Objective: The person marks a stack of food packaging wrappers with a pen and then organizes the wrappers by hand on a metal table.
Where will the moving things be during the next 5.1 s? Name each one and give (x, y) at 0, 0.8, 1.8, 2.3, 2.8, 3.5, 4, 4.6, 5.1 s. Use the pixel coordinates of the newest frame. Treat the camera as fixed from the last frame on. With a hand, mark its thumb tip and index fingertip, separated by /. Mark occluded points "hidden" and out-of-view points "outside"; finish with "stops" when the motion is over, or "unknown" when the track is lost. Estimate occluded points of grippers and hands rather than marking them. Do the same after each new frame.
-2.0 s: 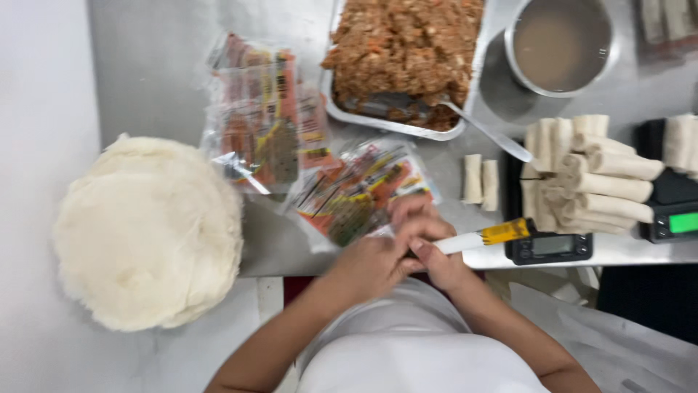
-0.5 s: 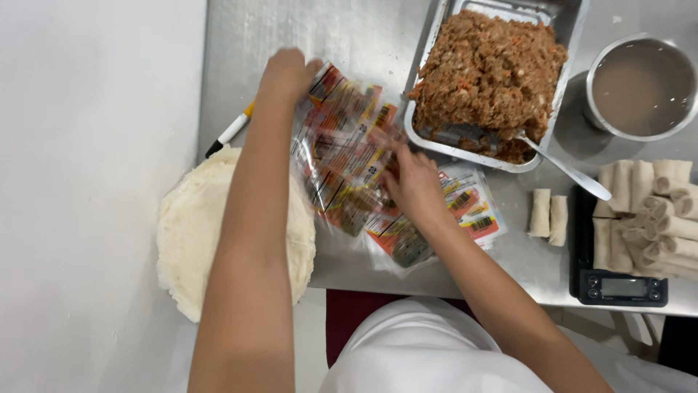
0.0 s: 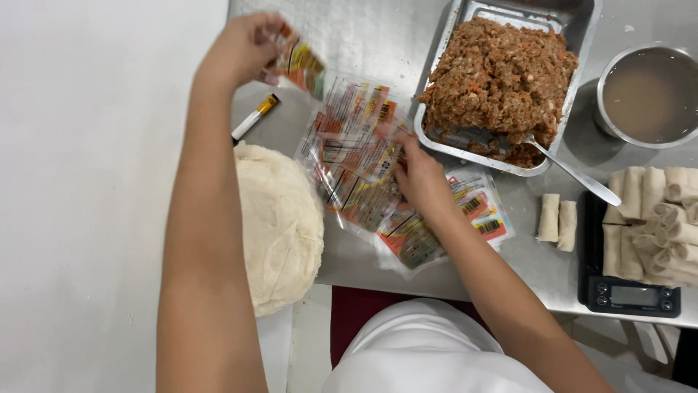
stack of printed plastic wrappers: (351, 158) (362, 155) (386, 247) (415, 238) (403, 243) (637, 257) (474, 268) (454, 236) (456, 238)
left hand: (279, 47)/(289, 35) (349, 131)/(337, 113) (365, 260)/(350, 234) (383, 246)/(373, 218) (388, 244)/(378, 218) (376, 217)/(398, 217) (426, 245)/(425, 214) (455, 221)/(435, 191) (441, 227)/(433, 191)
right hand: (399, 167)/(395, 142) (394, 156)/(403, 116) (479, 252)/(456, 257) (482, 201)/(465, 207) (473, 200)/(449, 171) (627, 275)/(653, 239) (483, 270)/(482, 259) (490, 293)/(478, 276) (510, 296)/(529, 258)

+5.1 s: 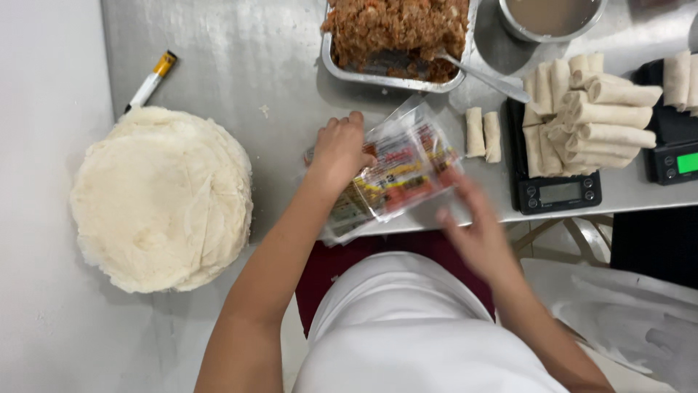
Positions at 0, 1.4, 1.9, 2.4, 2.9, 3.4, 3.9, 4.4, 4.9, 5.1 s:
stack of printed plastic wrappers: (387, 172) (383, 143) (376, 140) (362, 143) (361, 151) (354, 149) (368, 143) (379, 153) (382, 153) (385, 154)
left hand: (374, 167)/(358, 130) (339, 166)/(327, 141) (337, 156)/(334, 137) (325, 160)/(331, 147) (337, 171)/(333, 148) (334, 173)/(343, 163) (335, 175)/(337, 166) (328, 170)/(329, 167) (325, 169)/(328, 164) (322, 175)/(325, 167)
right hand: (439, 214)/(452, 172) (411, 157)/(422, 133) (401, 155)/(408, 107) (398, 169)/(376, 145) (383, 163)/(385, 153) (376, 159)/(377, 152) (381, 176)/(375, 162) (420, 190)/(412, 159) (485, 159)/(477, 77) (480, 192)/(484, 73)

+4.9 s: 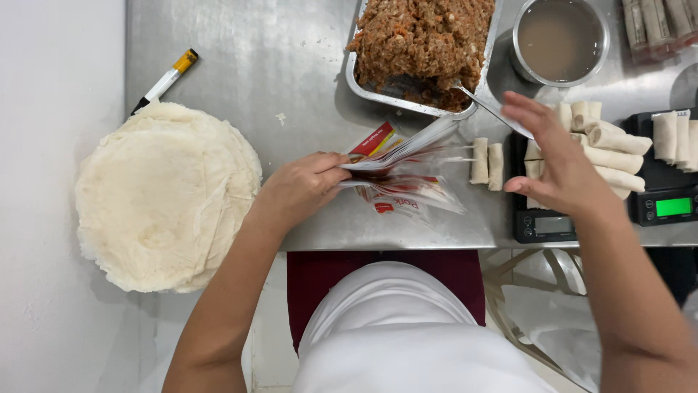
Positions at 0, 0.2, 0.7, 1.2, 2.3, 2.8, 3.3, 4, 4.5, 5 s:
stack of printed plastic wrappers: (401, 169) (403, 170) (399, 171) (390, 158) (425, 171) (427, 185) (386, 192) (390, 175) (376, 184) (367, 180)
left hand: (344, 179)/(348, 174) (339, 184)/(343, 177) (336, 187)/(340, 181) (336, 166)/(337, 160) (340, 263)/(345, 146) (327, 202)/(295, 160) (320, 189)/(302, 165) (356, 199)/(343, 175) (340, 193)/(334, 193) (369, 200)/(376, 179)
right hand: (506, 185)/(501, 109) (494, 216)/(505, 105) (477, 184)/(440, 129) (483, 208)/(446, 118) (456, 181)/(457, 163) (443, 180)/(441, 173) (423, 199)/(422, 179) (415, 191)/(438, 146) (422, 173)/(444, 133) (416, 234)/(412, 222)

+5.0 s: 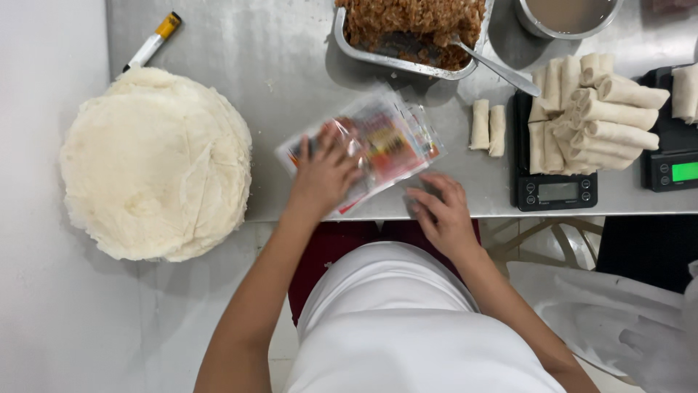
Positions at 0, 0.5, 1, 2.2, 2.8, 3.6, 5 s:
stack of printed plastic wrappers: (360, 150) (342, 135) (335, 124) (330, 110) (331, 111) (340, 131) (330, 128)
left hand: (363, 170)/(370, 148) (332, 140)/(343, 109) (351, 148)/(352, 109) (336, 126)/(332, 123) (346, 143)/(347, 144) (356, 209)/(359, 193) (251, 28)/(241, 49)
right hand: (412, 205)/(406, 192) (386, 220)/(381, 187) (386, 221)/(377, 189) (368, 202)/(363, 170) (367, 200)/(361, 169) (409, 196)/(399, 197) (398, 114)/(396, 109)

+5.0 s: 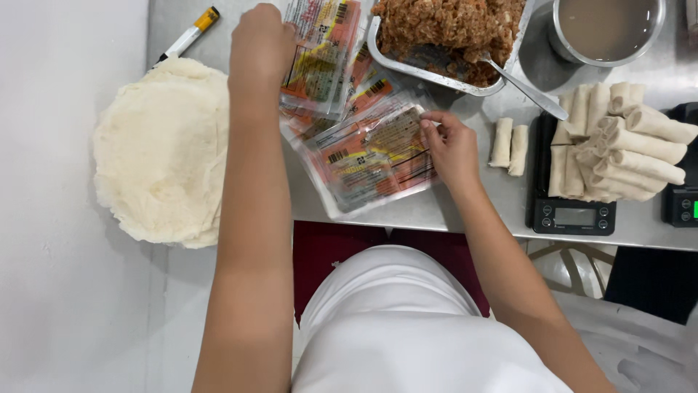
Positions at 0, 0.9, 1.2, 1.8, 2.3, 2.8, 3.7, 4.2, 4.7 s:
stack of printed plastic wrappers: (354, 131) (371, 128) (373, 130) (369, 130) (397, 123) (385, 146) (396, 158) (402, 165) (390, 150)
left hand: (288, 27)/(277, 46) (318, 62)/(284, 37) (322, 72)/(283, 30) (310, 71)/(305, 59) (376, 144)/(356, 99) (331, 90)/(319, 82) (379, 149)/(367, 122) (384, 165)/(373, 154) (375, 172)/(370, 172)
right hand: (423, 123)/(421, 118) (348, 186)/(355, 192) (349, 200)/(335, 173) (350, 219)/(354, 190) (410, 230)/(402, 199) (427, 218)/(411, 194) (438, 211)/(416, 194) (433, 216)/(421, 198) (425, 178)/(436, 174)

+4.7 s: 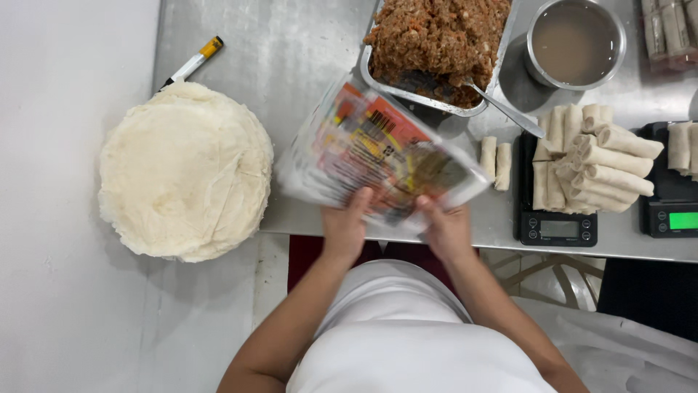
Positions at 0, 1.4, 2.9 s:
white and yellow marker pen: (192, 63) (176, 53) (176, 55)
stack of printed plastic wrappers: (380, 158) (252, 52) (250, 49)
left hand: (367, 182)/(363, 182) (165, 71)/(166, 74) (434, 226)/(422, 193)
right hand: (414, 187)/(425, 183) (302, 76)/(302, 58) (408, 217)/(421, 225)

